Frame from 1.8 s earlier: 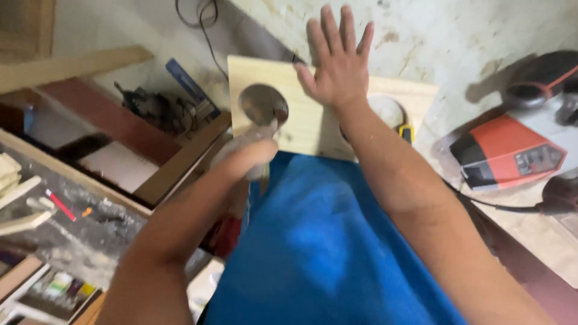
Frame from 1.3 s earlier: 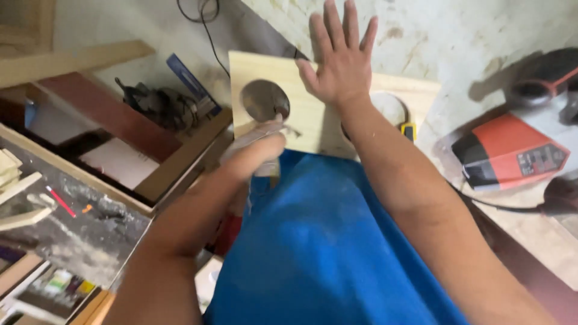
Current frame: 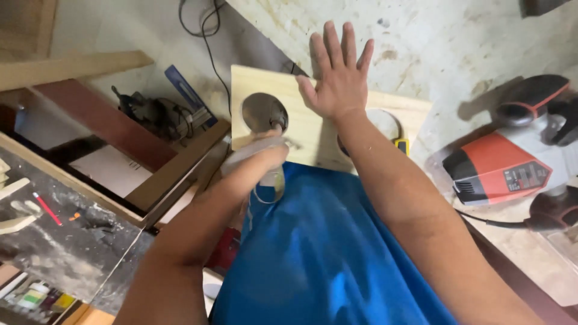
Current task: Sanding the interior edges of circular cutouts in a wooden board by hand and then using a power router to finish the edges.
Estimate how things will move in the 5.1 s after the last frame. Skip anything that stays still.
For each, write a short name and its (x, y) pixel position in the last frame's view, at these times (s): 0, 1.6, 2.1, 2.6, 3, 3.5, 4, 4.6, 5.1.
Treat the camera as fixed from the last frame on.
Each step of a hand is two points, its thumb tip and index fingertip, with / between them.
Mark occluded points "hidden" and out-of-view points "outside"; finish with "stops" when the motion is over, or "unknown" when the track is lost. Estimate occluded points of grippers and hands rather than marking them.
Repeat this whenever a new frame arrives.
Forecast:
strip of sandpaper: (256, 147) (246, 154) (259, 141) (263, 142) (265, 137) (228, 165) (229, 179) (256, 146) (253, 139)
left hand: (288, 137)/(286, 125) (280, 149)/(277, 126) (283, 138)/(289, 147) (286, 150)/(282, 147) (280, 152)/(281, 140) (262, 161)/(255, 143) (275, 151)/(270, 130) (297, 148)/(298, 137) (283, 133)/(285, 126)

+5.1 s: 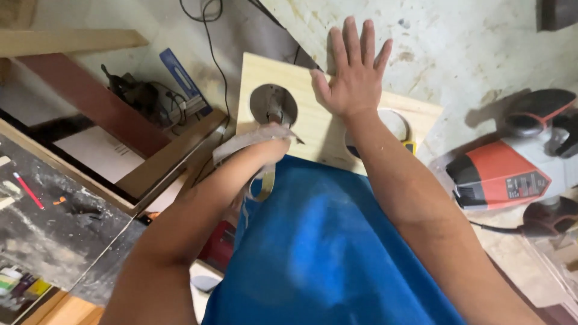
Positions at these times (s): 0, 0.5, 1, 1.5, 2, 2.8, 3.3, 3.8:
left hand: (288, 134)/(288, 127) (288, 137)/(287, 146) (287, 137)/(286, 151) (294, 144)/(285, 148) (286, 137)/(290, 151) (282, 145)/(287, 146) (288, 146)/(283, 147) (284, 134)/(284, 121)

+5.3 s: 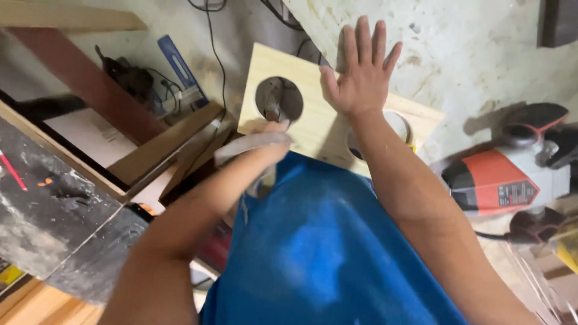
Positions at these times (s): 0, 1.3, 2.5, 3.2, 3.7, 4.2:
strip of sandpaper: (255, 143) (252, 152) (286, 157) (281, 154) (260, 141) (256, 133)
left hand: (287, 134)/(296, 130) (283, 137)/(286, 124) (294, 120)/(292, 125) (299, 121)/(301, 118) (289, 139)/(291, 119) (295, 140)/(282, 136)

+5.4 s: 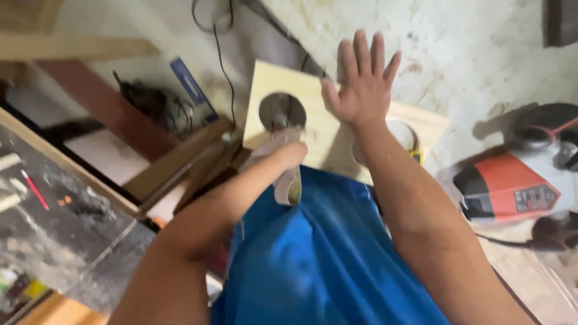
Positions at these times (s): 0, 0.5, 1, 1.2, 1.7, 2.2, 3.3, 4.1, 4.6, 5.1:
strip of sandpaper: (273, 147) (237, 153) (226, 130) (228, 139) (219, 104) (219, 126) (228, 146) (209, 152) (244, 112) (432, 39)
left hand: (294, 147)/(299, 137) (278, 173)/(275, 133) (248, 160)/(260, 128) (261, 150)/(266, 135) (268, 112)/(258, 117) (249, 145)/(267, 113) (259, 174)/(276, 125) (238, 144)/(245, 101) (288, 129)/(292, 95) (503, 72)/(488, 30)
right hand: (322, 82)/(344, 42) (323, 83)/(347, 45) (325, 83)/(349, 44) (324, 85)/(348, 47) (324, 86)/(345, 45) (326, 86)/(348, 43) (327, 85)/(346, 42) (273, 181)/(271, 146) (274, 185)/(276, 161) (370, 209)/(373, 200)

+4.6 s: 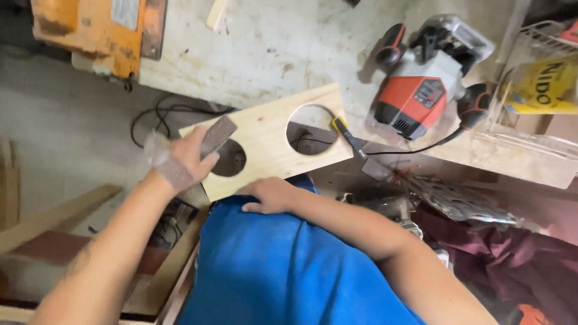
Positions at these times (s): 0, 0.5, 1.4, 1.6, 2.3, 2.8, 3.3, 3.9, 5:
strip of sandpaper: (179, 161) (265, 36) (207, 188) (187, 205) (263, 193) (259, 172) (238, 178) (255, 175) (264, 189)
wooden board with two round holes: (269, 141) (269, 141) (269, 141) (269, 141) (276, 139) (285, 150) (282, 145) stops
left hand: (220, 153)/(209, 129) (318, 26)/(296, 12) (244, 167)/(251, 128) (233, 200)/(243, 153) (250, 114)/(246, 101) (249, 134)/(246, 125) (323, 114)/(336, 89) (329, 120)/(340, 94) (331, 118)/(341, 92)
right hand: (242, 206)/(235, 188) (334, 178)/(332, 172) (243, 168)/(256, 134) (230, 181)/(254, 144) (291, 176)/(313, 157) (291, 164)/(309, 154) (279, 149)/(296, 133) (279, 155)/(295, 132) (287, 159)/(293, 135)

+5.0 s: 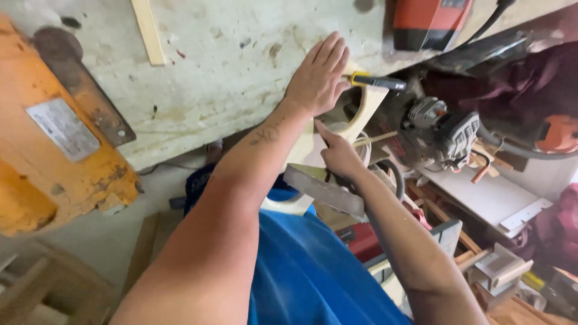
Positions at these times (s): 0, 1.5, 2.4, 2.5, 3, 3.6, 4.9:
strip of sandpaper: (323, 190) (319, 203) (318, 192) (314, 183) (318, 190) (322, 199) (306, 180)
right hand: (329, 150)/(315, 117) (329, 160)/(317, 122) (329, 152)/(316, 114) (321, 140)/(309, 122) (327, 151)/(314, 113) (332, 157)/(318, 120) (321, 143)/(305, 118)

